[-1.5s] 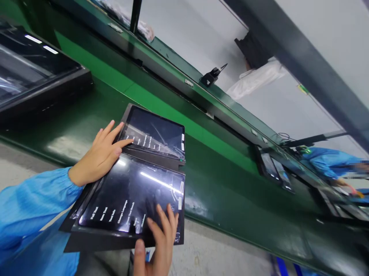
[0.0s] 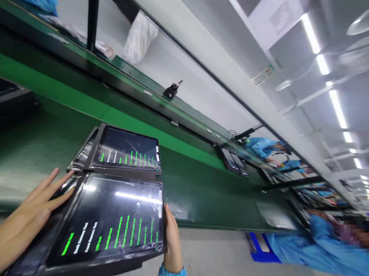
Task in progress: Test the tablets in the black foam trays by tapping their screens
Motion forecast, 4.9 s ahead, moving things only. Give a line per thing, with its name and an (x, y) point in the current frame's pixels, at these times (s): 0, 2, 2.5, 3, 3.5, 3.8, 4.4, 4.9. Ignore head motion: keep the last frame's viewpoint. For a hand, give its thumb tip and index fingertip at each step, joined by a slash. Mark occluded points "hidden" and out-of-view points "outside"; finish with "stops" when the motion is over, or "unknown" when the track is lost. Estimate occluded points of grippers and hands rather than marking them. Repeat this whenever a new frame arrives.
black foam tray with two tablets: (118, 188) (201, 145) stops
black foam tray with two tablets: hidden (124, 177) (115, 186) (110, 188) stops

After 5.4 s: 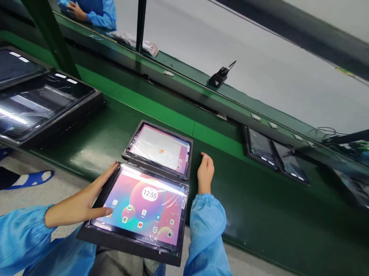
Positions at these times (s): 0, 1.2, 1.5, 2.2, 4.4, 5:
left hand: (110, 206)/(114, 165) (141, 132)/(142, 123) (147, 134)/(142, 120) (152, 136)/(143, 119) (111, 183)/(114, 166) (102, 195)/(117, 182)
right hand: (207, 155)/(201, 153) (185, 160)/(198, 147) (185, 163)/(198, 147) (187, 161)/(197, 148) (176, 222)/(195, 200) (179, 228)/(196, 203)

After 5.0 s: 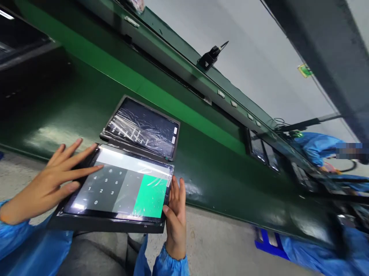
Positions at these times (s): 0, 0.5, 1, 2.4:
right hand: (165, 203)/(181, 181) (160, 201)/(182, 179) (188, 203)/(185, 187) (88, 244)/(104, 204)

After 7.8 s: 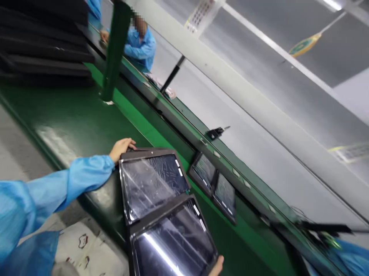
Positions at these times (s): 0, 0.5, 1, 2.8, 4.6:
black foam tray with two tablets: (161, 213) (138, 214) (123, 202) (128, 199) (131, 198)
left hand: (131, 135)/(133, 143) (136, 143)/(137, 146) (119, 150)/(123, 151) unknown

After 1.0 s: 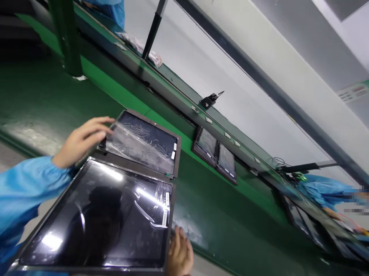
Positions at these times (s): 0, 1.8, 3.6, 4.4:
black foam tray with two tablets: (127, 180) (130, 176) (135, 174) (135, 173)
right hand: (193, 264)/(190, 236) (180, 146)/(176, 140) (179, 153)/(187, 140) (174, 153)/(186, 141)

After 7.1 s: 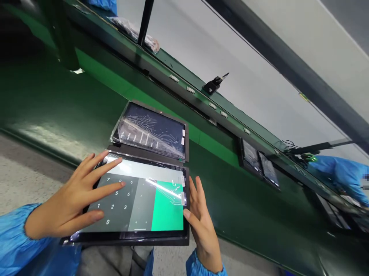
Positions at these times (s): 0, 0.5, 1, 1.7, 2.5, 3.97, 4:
black foam tray with two tablets: (144, 165) (139, 166) (142, 165) (142, 165) (142, 165) (228, 139) (228, 139)
left hand: (100, 208)/(123, 184) (60, 178)/(83, 156) (82, 161)/(107, 148) (107, 136)/(118, 124) (104, 143)/(112, 128) unknown
right hand: (184, 206)/(197, 179) (181, 203)/(199, 176) (184, 199)/(200, 177) (95, 267)/(107, 217) (178, 202)/(189, 181) (220, 154)/(220, 153) (219, 152)/(220, 152)

